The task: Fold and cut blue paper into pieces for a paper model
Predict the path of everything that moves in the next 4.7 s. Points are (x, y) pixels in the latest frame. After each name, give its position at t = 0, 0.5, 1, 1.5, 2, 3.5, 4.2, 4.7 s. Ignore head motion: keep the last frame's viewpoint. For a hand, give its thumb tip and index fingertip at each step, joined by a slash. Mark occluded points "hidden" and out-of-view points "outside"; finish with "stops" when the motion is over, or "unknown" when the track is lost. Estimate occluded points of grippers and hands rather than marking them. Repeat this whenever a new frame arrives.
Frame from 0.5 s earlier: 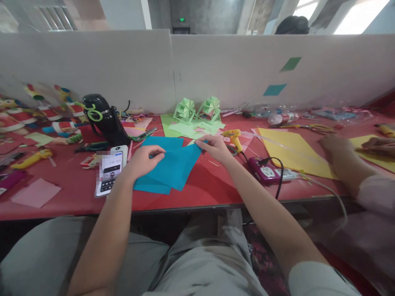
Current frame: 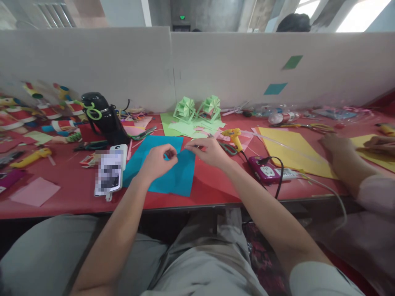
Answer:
folded blue paper: (179, 173) (190, 169) (194, 136) (173, 155) (183, 153) (179, 148) (183, 157) (184, 157)
left hand: (177, 157)/(177, 157) (174, 162)/(173, 163) (166, 156)/(164, 157) (170, 146)/(166, 144) (171, 150)/(164, 151) (175, 145)/(169, 147) (183, 148)/(179, 146) (181, 147)/(178, 146)
right hand: (188, 147)/(183, 150) (200, 136)/(197, 138) (227, 116)/(220, 116) (189, 160)/(187, 157) (195, 150)/(195, 149) (198, 156)/(193, 145) (191, 154)/(190, 152) (190, 154)/(190, 152)

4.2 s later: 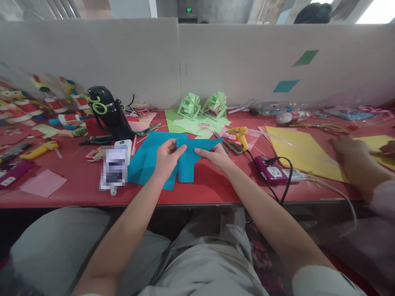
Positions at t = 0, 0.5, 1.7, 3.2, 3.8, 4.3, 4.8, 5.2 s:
left hand: (188, 145)/(184, 144) (187, 145)/(183, 143) (188, 146)/(184, 145) (188, 145)/(184, 144) (185, 142)/(183, 146) (184, 144)/(182, 148) (187, 146)/(185, 149) (190, 150)/(185, 155)

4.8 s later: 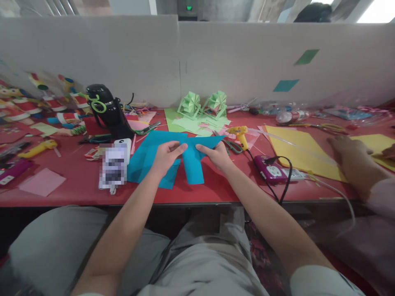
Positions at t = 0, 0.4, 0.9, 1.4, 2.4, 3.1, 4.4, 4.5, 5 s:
folded blue paper: (193, 154) (194, 152) (191, 153) (190, 154) (190, 153) (194, 152) (200, 141) (201, 141) (203, 138)
left hand: (187, 145)/(185, 148) (189, 149)/(184, 154) (185, 145)/(182, 146) (184, 144)/(181, 148) (184, 145)/(183, 146) (190, 146)/(185, 153) (194, 157)/(189, 154) (192, 158)/(189, 153) (191, 159)/(189, 154)
right hand: (197, 146)/(200, 147) (199, 145)/(201, 146) (197, 147)/(198, 147) (196, 148)/(197, 148) (197, 147)/(197, 148) (200, 144)/(203, 148) (207, 137)/(210, 141) (208, 136)/(211, 139) (210, 135)/(214, 136)

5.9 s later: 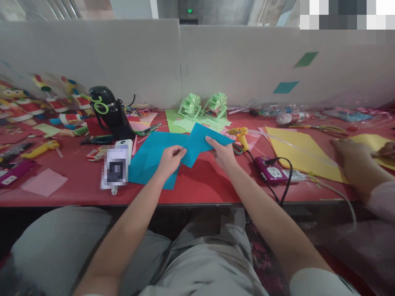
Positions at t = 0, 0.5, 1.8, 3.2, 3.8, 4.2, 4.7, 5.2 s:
folded blue paper: (199, 141) (185, 145) (181, 163) (202, 141) (189, 151) (185, 153) (182, 166) (186, 172)
left hand: (188, 149)/(185, 155) (173, 145)/(172, 150) (174, 152)/(173, 156) (173, 148)/(173, 146) (181, 147)/(176, 131) (184, 153)/(165, 127) (186, 160)/(194, 146) (183, 167)/(188, 154)
right hand: (206, 137)/(209, 135) (202, 148)/(197, 143) (209, 153)/(210, 159) (217, 136)/(217, 139) (203, 149)/(202, 145) (200, 151)/(197, 150) (197, 152)/(193, 154) (199, 155)/(198, 151)

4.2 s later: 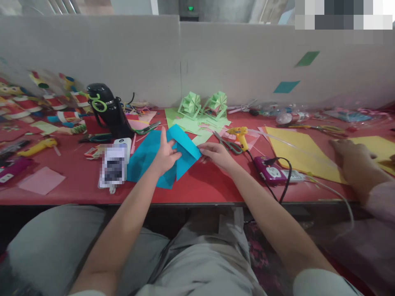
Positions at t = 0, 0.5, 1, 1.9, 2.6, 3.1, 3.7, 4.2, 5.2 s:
folded blue paper: (184, 152) (181, 165) (185, 171) (185, 177) (184, 177) (182, 177) (183, 172) (183, 172) (183, 168)
left hand: (183, 152)/(164, 126) (185, 160)/(193, 145) (182, 166)/(187, 153) (185, 162)/(189, 157) (185, 162)/(188, 155) stops

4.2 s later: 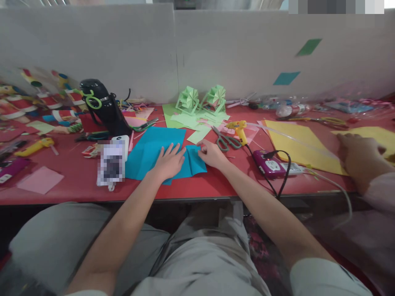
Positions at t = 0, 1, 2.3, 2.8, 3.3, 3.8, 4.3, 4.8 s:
folded blue paper: (182, 168) (182, 164) (181, 159) (180, 158) (180, 158) (179, 157) (179, 158) (180, 155)
small blue paper strip: hidden hidden (195, 150) (194, 147) (194, 148) (193, 147) (195, 148) (200, 139)
right hand: (200, 151)/(196, 147) (197, 151)/(198, 152) (199, 151)/(200, 149) (197, 151)/(198, 150) (199, 153)/(199, 152) (196, 153)/(198, 150) (199, 155)/(199, 150) (207, 142)/(206, 140)

